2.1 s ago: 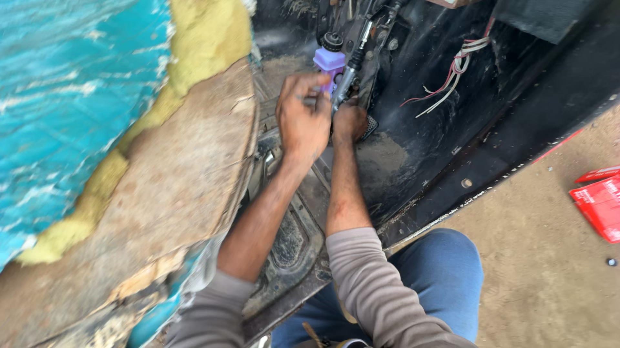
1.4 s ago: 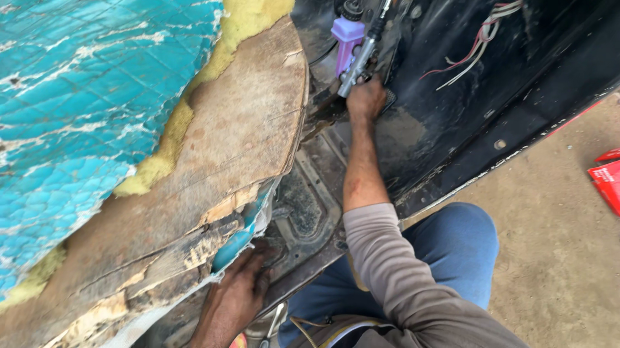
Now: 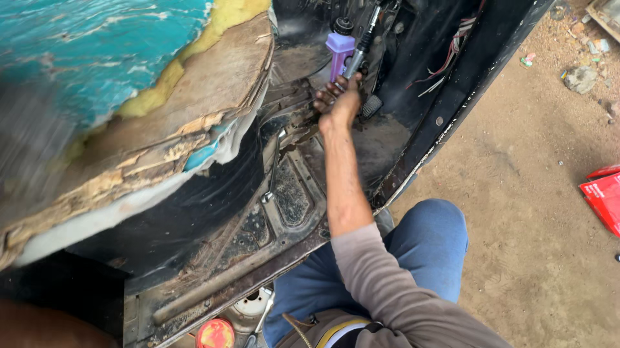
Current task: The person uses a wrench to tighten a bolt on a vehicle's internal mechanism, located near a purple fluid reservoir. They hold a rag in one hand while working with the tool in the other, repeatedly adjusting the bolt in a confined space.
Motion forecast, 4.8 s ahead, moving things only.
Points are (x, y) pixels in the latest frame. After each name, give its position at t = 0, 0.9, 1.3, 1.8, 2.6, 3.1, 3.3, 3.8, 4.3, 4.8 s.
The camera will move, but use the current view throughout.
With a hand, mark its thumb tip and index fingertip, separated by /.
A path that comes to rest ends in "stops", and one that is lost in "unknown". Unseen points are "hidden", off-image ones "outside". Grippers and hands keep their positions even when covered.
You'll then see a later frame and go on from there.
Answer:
grey knitted rag: hidden (310, 209) (272, 235) (239, 163) outside outside outside outside stops
L-shaped metal socket wrench: (275, 164) (275, 164) (275, 164) (272, 176) (323, 130) (289, 28) (304, 91) (300, 71) (331, 41) (295, 53)
left hand: (182, 198)/(157, 165) (305, 196)/(313, 194) (251, 236)/(254, 233) (212, 151)/(200, 141) outside outside outside outside stops
right hand: (359, 75)/(337, 77) (314, 194)/(303, 197) (281, 201)/(269, 201) (271, 180)/(281, 171) (330, 185)/(333, 189) (328, 112)/(351, 96) (341, 142)/(360, 130) (344, 139)/(359, 134) (361, 125)/(373, 137) (346, 151)/(357, 147)

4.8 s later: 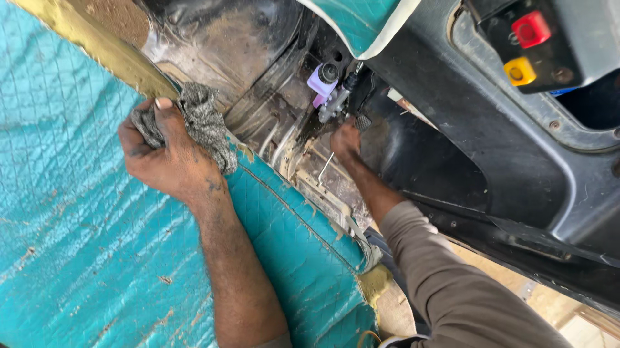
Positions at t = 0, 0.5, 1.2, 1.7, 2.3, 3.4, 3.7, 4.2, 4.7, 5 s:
L-shaped metal socket wrench: (332, 156) (360, 151) (303, 173) stops
right hand: (337, 133)/(346, 125) (348, 132)/(350, 130) (344, 120)/(344, 123) (351, 107)/(348, 118) (351, 103)/(348, 118) (349, 106)/(343, 117) (351, 106)/(344, 117) (351, 105)/(342, 118) (350, 107)/(345, 119) (345, 107)/(341, 116)

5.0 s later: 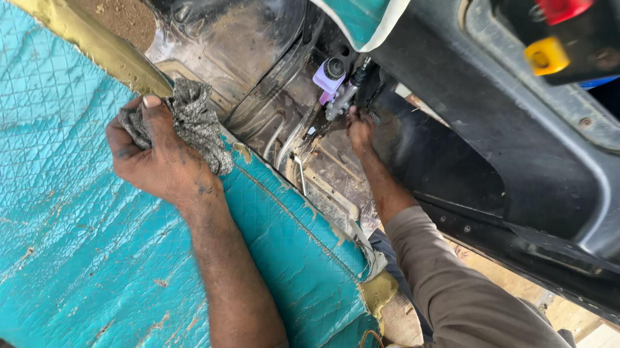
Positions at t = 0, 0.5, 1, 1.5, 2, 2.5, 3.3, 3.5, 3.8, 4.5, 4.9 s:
L-shaped metal socket wrench: (301, 175) (306, 173) (332, 174) (327, 156) (379, 116) (331, 159) (337, 158) (328, 157) (327, 156) (324, 155) (385, 112)
right hand: (353, 103)/(349, 113) (307, 166)/(316, 157) (340, 141)/(348, 126) (339, 124)/(356, 112) (369, 108)/(368, 111) (344, 131)/(364, 115) (352, 125)/(366, 109) (344, 125)/(364, 108) (351, 117)/(360, 106) (341, 128)/(361, 109) (368, 107)/(367, 110)

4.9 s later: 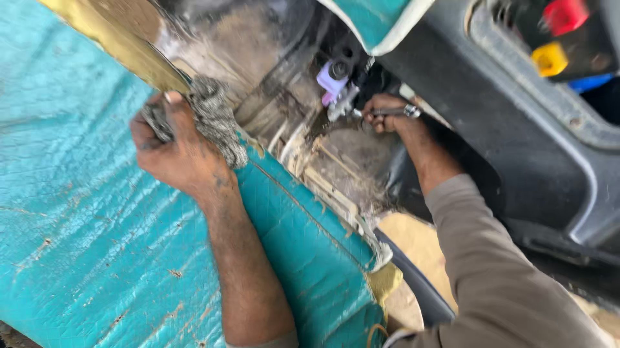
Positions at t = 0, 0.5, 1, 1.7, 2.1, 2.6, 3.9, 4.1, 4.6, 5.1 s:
L-shaped metal socket wrench: (387, 112) (337, 155) (350, 152) (369, 148) (333, 150) (338, 151) (326, 151) (331, 148) stops
left hand: (169, 93)/(164, 95) (172, 94)/(169, 98) (171, 94)/(168, 98) (168, 98)/(167, 101) (169, 98)/(168, 101) (169, 97)/(166, 100) (172, 101)/(172, 106) (169, 103)/(166, 106) stops
right hand: (365, 112)/(365, 114) (346, 131)/(365, 114) (348, 121)/(356, 119) (365, 114)/(368, 115) (346, 125)/(360, 115) (346, 125)/(345, 125) (338, 126)/(354, 125) (338, 127)/(345, 125) (314, 158)/(312, 159) (310, 155)/(309, 156)

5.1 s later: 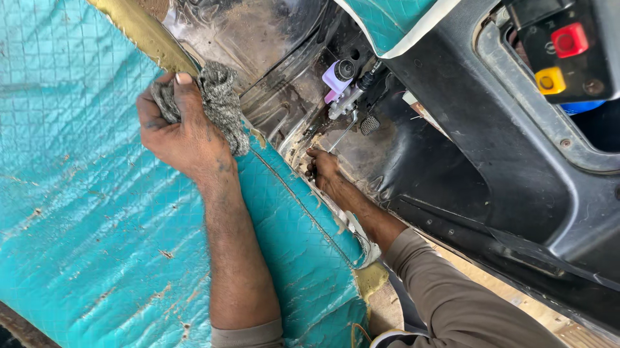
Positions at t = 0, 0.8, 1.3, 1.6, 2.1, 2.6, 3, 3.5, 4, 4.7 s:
grey knitted rag: (211, 104) (185, 117) (178, 126) stops
L-shaped metal socket wrench: (334, 145) (335, 138) (340, 136) (343, 134) (347, 132) (343, 129) (349, 129) (348, 127) (347, 126) hidden
left hand: (181, 76)/(175, 78) (212, 125)/(163, 106) (365, 122)/(359, 120) (358, 123)/(351, 123) (355, 147)/(348, 147) (356, 150)/(347, 150) (356, 151)/(346, 150) (359, 154)/(348, 152) (358, 156)/(347, 154) (370, 157)/(357, 151)
right hand: (310, 151)/(308, 151) (313, 151)/(316, 151) (321, 153)/(323, 148) (315, 158)/(316, 151) (348, 137)/(350, 132) (358, 106)/(346, 103) (372, 95)/(350, 98) (367, 90)/(352, 91) (366, 85)/(350, 85) (347, 115)/(341, 116)

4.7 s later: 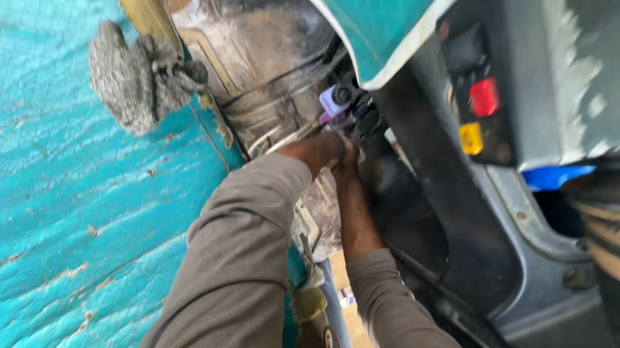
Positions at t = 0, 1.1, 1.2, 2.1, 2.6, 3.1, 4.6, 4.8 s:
left hand: (349, 177)/(339, 168) outside outside (366, 125)/(363, 126) (397, 65)/(404, 47) (364, 82)/(373, 80) (379, 97)/(379, 79) (375, 99)/(377, 87)
right hand: (346, 132)/(341, 132) (276, 151)/(283, 141) (274, 150)/(284, 139) (359, 139)/(368, 135) (339, 149)/(353, 143) (352, 143)/(363, 136) (382, 120)/(396, 107) (379, 115)/(394, 108)

